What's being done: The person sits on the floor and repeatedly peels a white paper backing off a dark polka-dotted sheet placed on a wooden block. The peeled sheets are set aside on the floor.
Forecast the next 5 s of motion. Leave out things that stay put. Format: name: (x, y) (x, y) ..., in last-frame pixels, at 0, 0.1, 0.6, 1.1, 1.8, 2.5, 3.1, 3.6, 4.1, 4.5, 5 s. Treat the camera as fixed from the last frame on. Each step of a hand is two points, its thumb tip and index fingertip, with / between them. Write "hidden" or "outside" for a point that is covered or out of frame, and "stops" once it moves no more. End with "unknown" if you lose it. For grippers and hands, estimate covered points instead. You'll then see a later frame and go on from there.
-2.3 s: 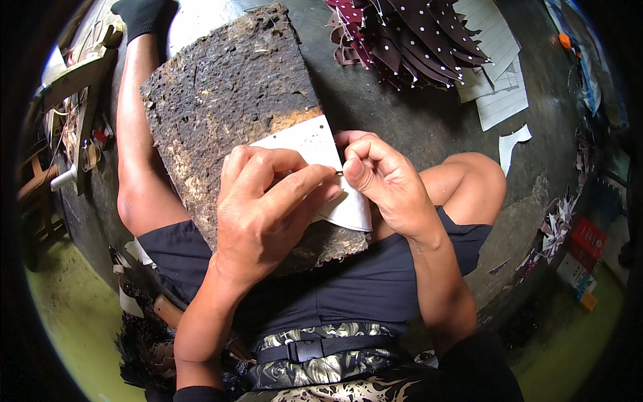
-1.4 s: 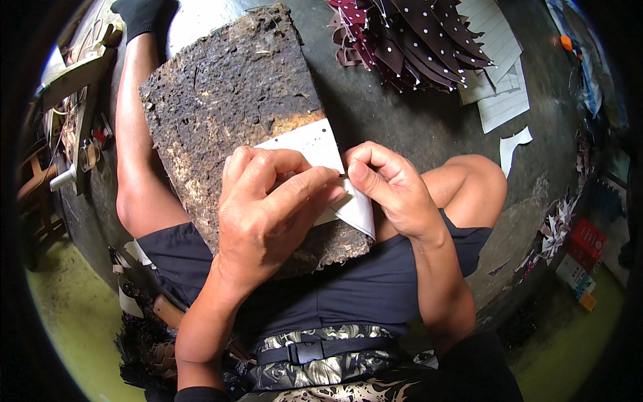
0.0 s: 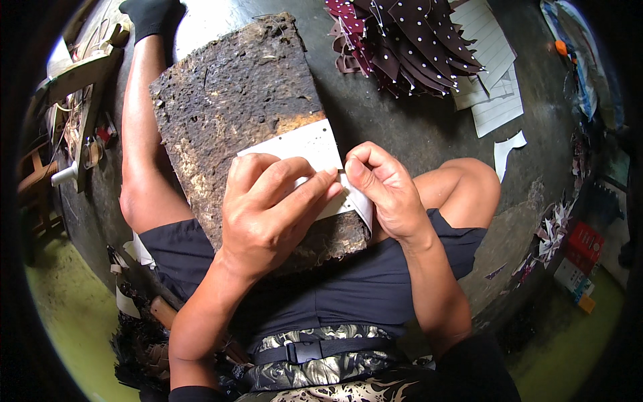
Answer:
white-backed dark fabric piece: (359, 204) (360, 203) (379, 205) (323, 264) (355, 213) (357, 211) (353, 204) (356, 191) (354, 184) stops
left hand: (327, 195)/(331, 174) (329, 195)/(334, 172) (367, 231)/(348, 189) (310, 263)/(297, 211) (334, 192)/(334, 174) (336, 198)/(335, 177) (331, 199)/(329, 183) (330, 202)/(328, 185) stops
right hand: (351, 164)/(343, 172) (351, 162)/(345, 171) (387, 173)/(390, 178) (405, 221)/(418, 179) (348, 161)/(344, 155) (348, 152)/(345, 160) (345, 146)/(346, 158) (348, 138)/(350, 150) (351, 128)/(353, 138) (352, 123)/(357, 133) (356, 117)/(361, 128)

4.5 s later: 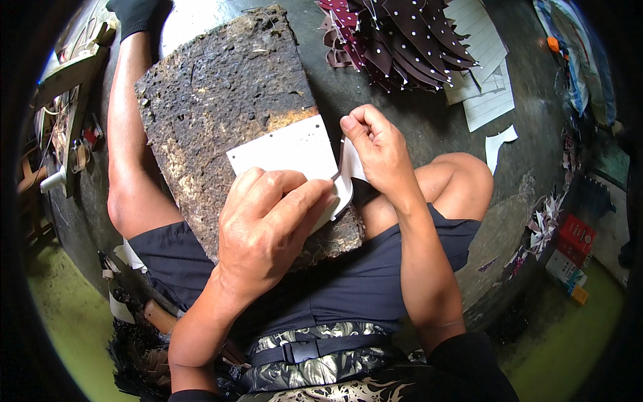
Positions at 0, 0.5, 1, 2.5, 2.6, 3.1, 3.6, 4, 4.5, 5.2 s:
white-backed curved fabric piece: hidden hidden hidden (109, 232) (109, 232) (133, 202) (115, 254) (291, 226) (308, 226) (311, 223)
left hand: (321, 202)/(322, 186) (321, 202)/(324, 186) (318, 206)/(328, 185) (158, 240)/(149, 227) (115, 236)/(109, 227) (141, 210)/(129, 211) (110, 242)/(112, 231) (279, 216)/(271, 202) (320, 184)/(321, 165) (317, 190)/(319, 169)
right hand: (343, 118)/(348, 129) (347, 112)/(352, 123) (354, 110)/(361, 120) (407, 121)/(415, 107) (416, 136)/(420, 125) (421, 138)/(423, 126) (403, 155)/(405, 133) (332, 177)/(329, 169) (341, 160)/(335, 151) (337, 144)/(329, 155)

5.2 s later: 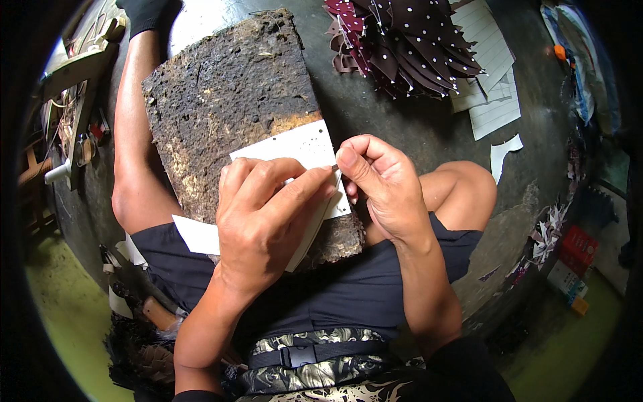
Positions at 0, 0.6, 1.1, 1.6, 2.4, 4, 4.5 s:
white-backed curved fabric piece: (311, 227) (314, 223) (324, 212) (327, 207) (336, 203) (340, 208) (345, 205)
right hand: (340, 149)/(332, 159) (339, 149)/(331, 162) (341, 149)/(332, 164) (342, 145)/(331, 161) (341, 152)/(333, 165) (336, 157)/(345, 151) (333, 164)/(343, 153)

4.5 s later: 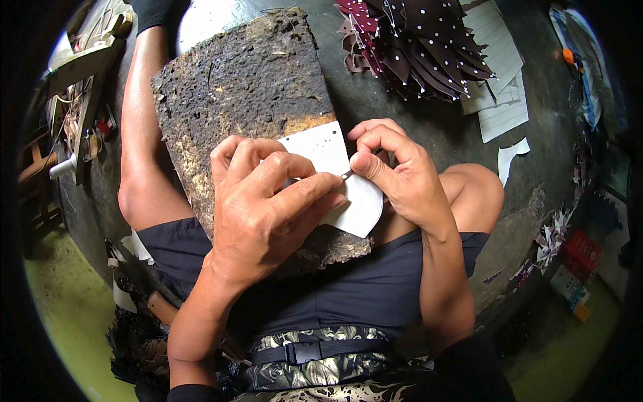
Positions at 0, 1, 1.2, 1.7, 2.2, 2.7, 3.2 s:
white-backed curved fabric piece: (357, 206) (369, 180) (369, 187) (369, 182) (367, 182) (367, 180) (369, 176)
right hand: (344, 165)/(354, 154) (372, 158)/(408, 123) (353, 159)/(406, 111) (351, 153)/(395, 102) (353, 148)/(389, 102) (356, 149)/(386, 106) (361, 147)/(390, 111)

